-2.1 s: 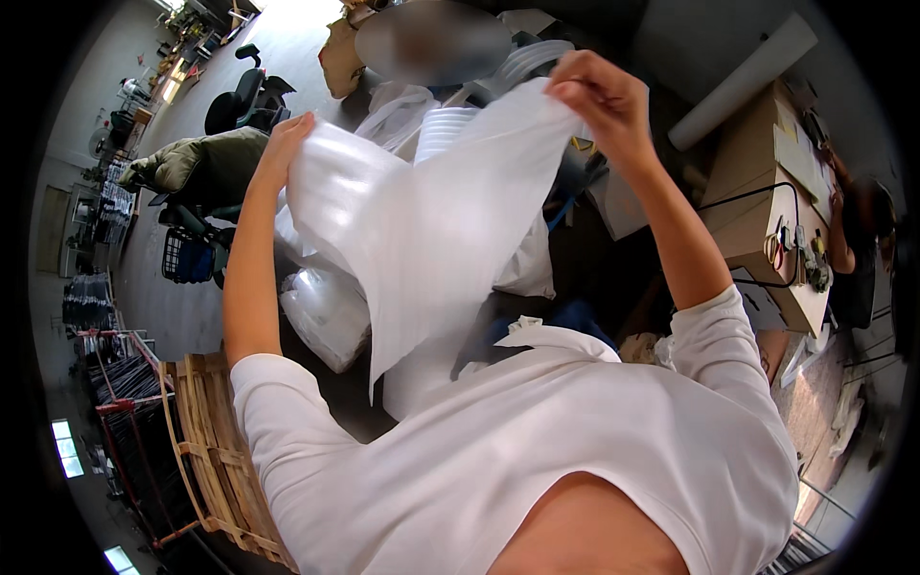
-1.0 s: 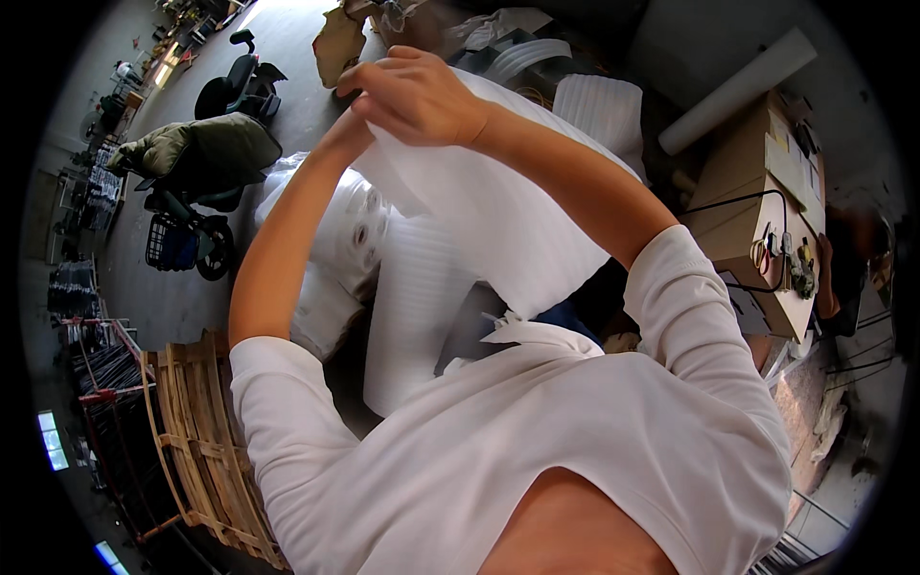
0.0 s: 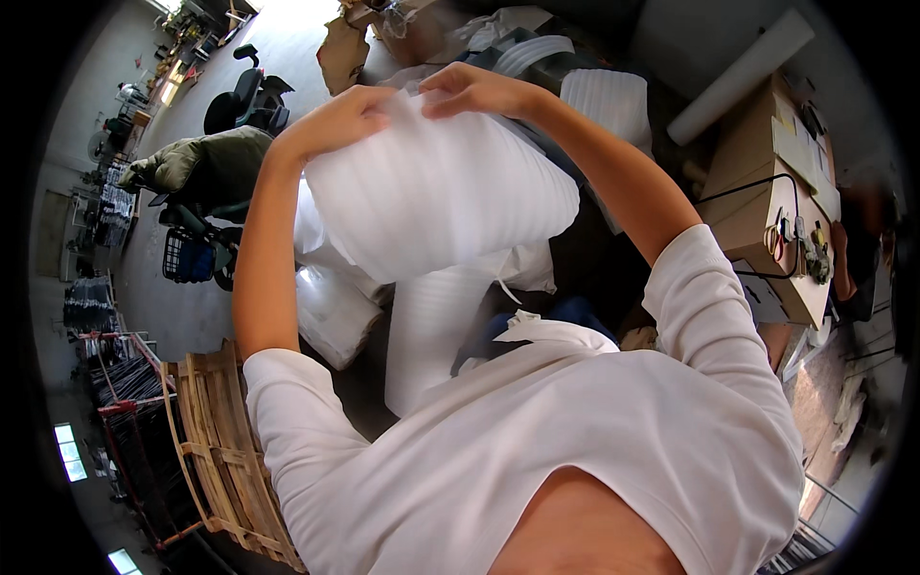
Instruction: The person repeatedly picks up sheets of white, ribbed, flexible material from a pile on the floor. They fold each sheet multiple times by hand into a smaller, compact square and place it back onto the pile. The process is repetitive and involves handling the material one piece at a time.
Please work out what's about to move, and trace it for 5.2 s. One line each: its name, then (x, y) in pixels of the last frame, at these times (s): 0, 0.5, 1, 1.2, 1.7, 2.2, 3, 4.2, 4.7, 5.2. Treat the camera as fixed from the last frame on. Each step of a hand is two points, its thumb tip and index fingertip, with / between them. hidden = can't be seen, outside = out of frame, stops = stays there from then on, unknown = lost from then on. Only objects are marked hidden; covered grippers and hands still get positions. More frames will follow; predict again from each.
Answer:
bunch of torn white foam sheets: (438, 194) (421, 223) (648, 148) (663, 161) (477, 179) (480, 180) (441, 201) (505, 199) (479, 179) (452, 177)
left hand: (394, 124)/(400, 113) (384, 106)/(388, 119) (235, 274)/(229, 277) (246, 234)/(238, 235) (422, 111)/(427, 97) (442, 112)/(455, 96) (396, 82)/(406, 99) (428, 122)/(433, 109) (410, 56)/(434, 71) (399, 100)/(409, 93)
right hand: (418, 114)/(419, 121) (436, 149)/(441, 145) (838, 93)/(819, 97) (761, 16)/(739, 17) (386, 116)/(386, 106) (410, 47)/(408, 44) (456, 91)/(462, 80) (394, 107)/(405, 111) (422, 74)/(418, 49) (433, 100)/(419, 80)

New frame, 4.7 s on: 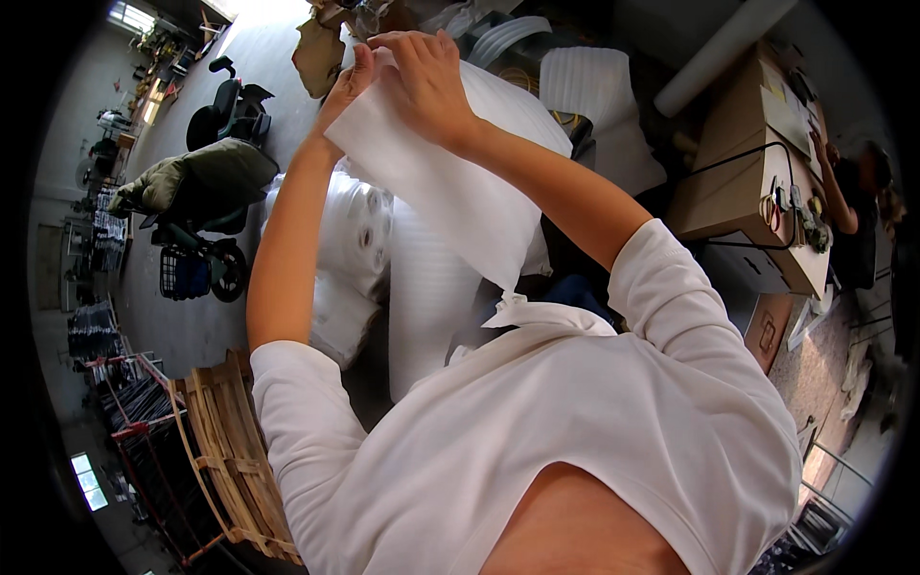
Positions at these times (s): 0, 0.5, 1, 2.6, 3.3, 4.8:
bunch of torn white foam sheets: (453, 172) (426, 172) (430, 177) (474, 202) (446, 193) (478, 182)
left hand: (369, 54)/(398, 66) (363, 100)/(374, 92) (372, 93)/(377, 81) (391, 117)/(403, 105) (370, 117)/(386, 104) (379, 130)/(366, 128)
right hand: (382, 72)/(375, 46) (400, 95)/(383, 77) (382, 86)/(393, 79) (355, 158)/(340, 130) (409, 105)/(416, 101) (373, 137)/(384, 140)

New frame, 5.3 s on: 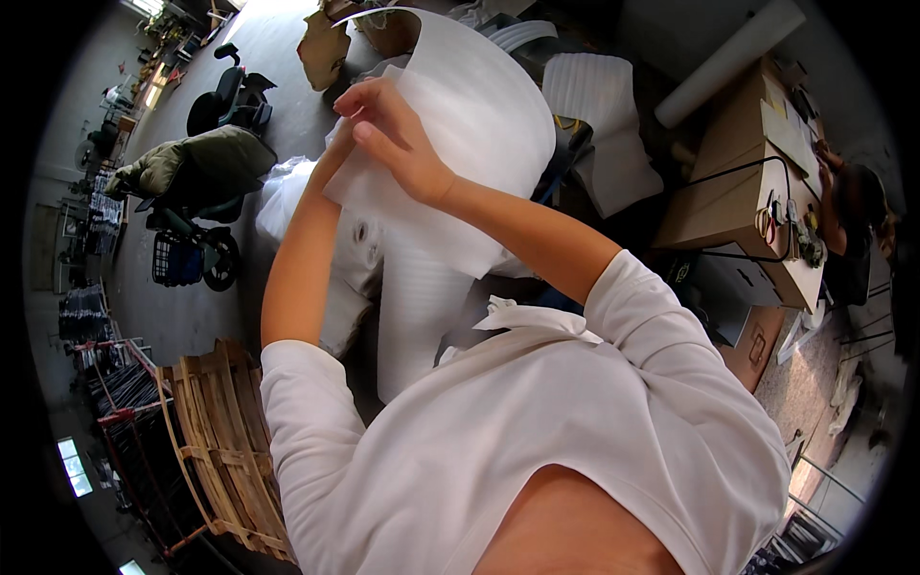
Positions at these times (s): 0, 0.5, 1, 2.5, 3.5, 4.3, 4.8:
bunch of torn white foam sheets: (453, 151) (418, 195) (407, 191) (458, 241) (330, 241) (273, 190) (323, 206)
left hand: (380, 92)/(395, 94) (399, 117)/(394, 121) (398, 113)/(403, 118) (390, 166)/(390, 156) (280, 253)/(307, 238) (255, 201)/(231, 191) (326, 235)/(325, 225)
right hand: (359, 125)/(348, 110) (430, 104)/(429, 88) (411, 116)/(422, 113) (417, 222)/(381, 213) (328, 190)/(337, 192) (284, 195)/(289, 184) (444, 221)/(446, 222)

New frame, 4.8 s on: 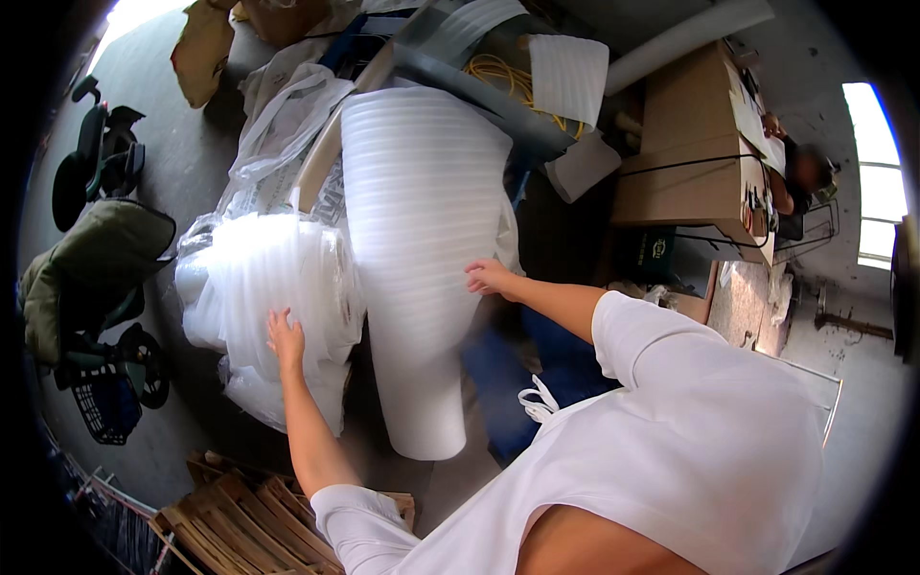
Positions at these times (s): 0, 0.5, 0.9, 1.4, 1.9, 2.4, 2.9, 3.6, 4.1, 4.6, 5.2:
bunch of torn white foam sheets: (273, 280) (320, 301) stops
white ribbed foam sheet: (569, 82) (569, 82) (569, 82) (570, 81) (602, 80) (655, 117) (613, 264) (648, 283) (732, 253) (733, 223) (741, 237)
left hand: (296, 324)/(287, 308) (448, 261)/(449, 251) (566, 212)/(566, 205) (590, 179)/(587, 177) (605, 156)/(596, 164) (597, 173)/(582, 166) (488, 395)/(467, 373) (609, 309)/(610, 274) (749, 272)/(759, 218) (761, 182)/(754, 183) (787, 158)/(779, 156)
right hand: (469, 274)/(464, 271) (577, 247)/(570, 249) (578, 161)/(572, 157) (576, 127)/(567, 125) (623, 128)/(608, 127) (678, 213)/(655, 200) unknown

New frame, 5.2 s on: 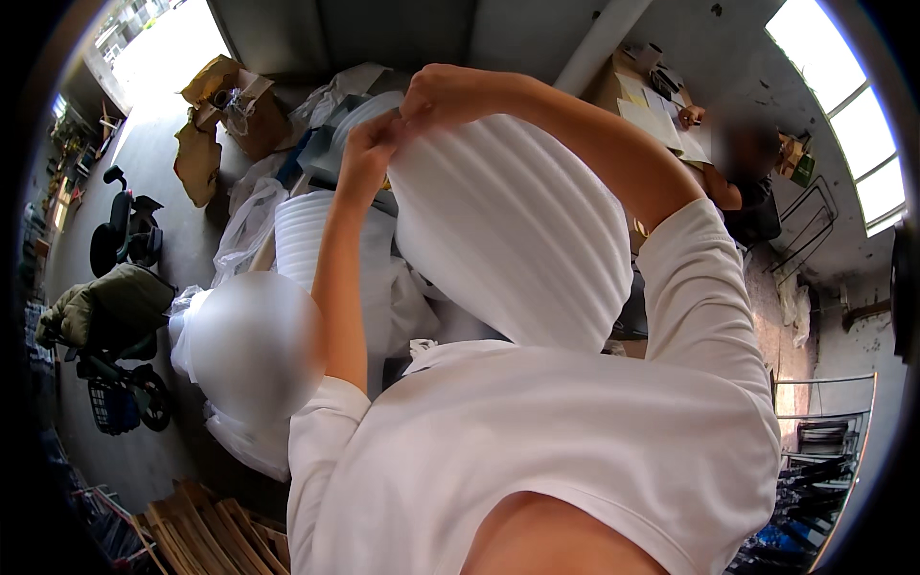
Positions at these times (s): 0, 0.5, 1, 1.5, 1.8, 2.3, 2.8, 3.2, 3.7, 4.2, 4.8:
white ribbed foam sheet: (517, 230) (418, 199) (386, 245) (534, 221) (613, 230) (668, 241) (581, 211) (620, 192) (649, 214) (643, 238) (516, 182)
left hand: (396, 122)/(408, 125) (253, 172)/(263, 177) (308, 147)/(313, 155) (537, 128)/(531, 133) (623, 154)/(622, 158) (675, 166)/(669, 179) (515, 32)/(506, 42) (671, 125)/(663, 125) (640, 164)/(639, 162) (643, 156)/(639, 170) (426, 11)/(421, 20)
right hand: (411, 133)/(425, 125) (594, 152)/(602, 160) (612, 159)/(610, 154) (611, 156)/(605, 148) (679, 165)/(677, 169) (678, 187)/(682, 179) (639, 350)/(641, 348) (675, 222)/(677, 219) (703, 179)/(701, 181) (662, 176)/(667, 171) (647, 333)/(647, 331)

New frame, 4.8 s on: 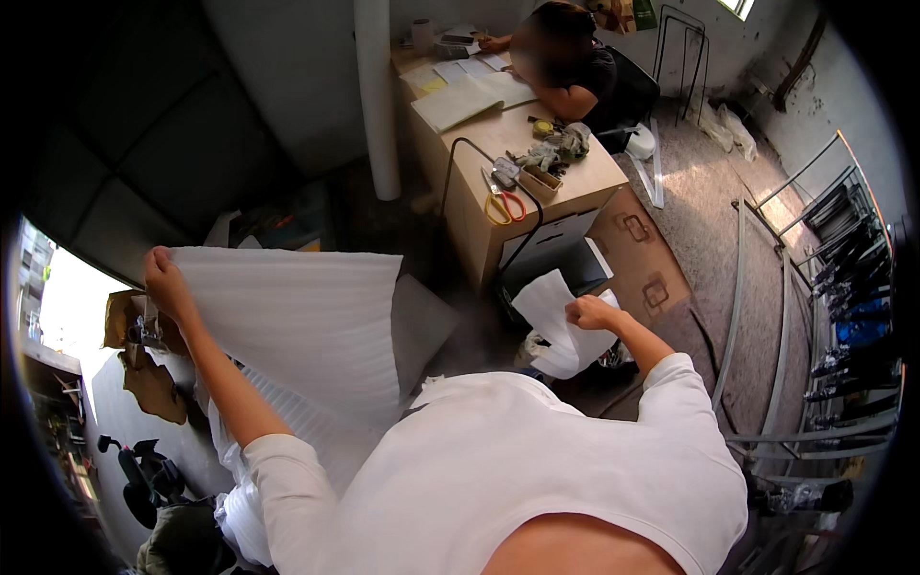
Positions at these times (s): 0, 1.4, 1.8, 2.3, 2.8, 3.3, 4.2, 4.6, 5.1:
white ribbed foam sheet: (316, 323) (395, 324) (356, 342) (399, 318) (284, 319) (402, 298) (420, 309) (395, 321) (346, 372)
left hand: (159, 245)/(166, 246) (335, 233)/(343, 249) (198, 269)/(205, 274) (375, 213)/(379, 218) (112, 304)/(117, 298) (363, 244)/(363, 246) (386, 261)/(385, 268) (345, 241)/(351, 261) (143, 329)/(151, 324)
right hand: (571, 318)/(571, 315) (418, 275)/(414, 277) (558, 332)/(558, 329) (413, 268)/(407, 262) (583, 308)/(578, 305) (431, 227)/(428, 215) (410, 264)/(410, 263) (438, 293)/(433, 296) (582, 357)/(582, 351)

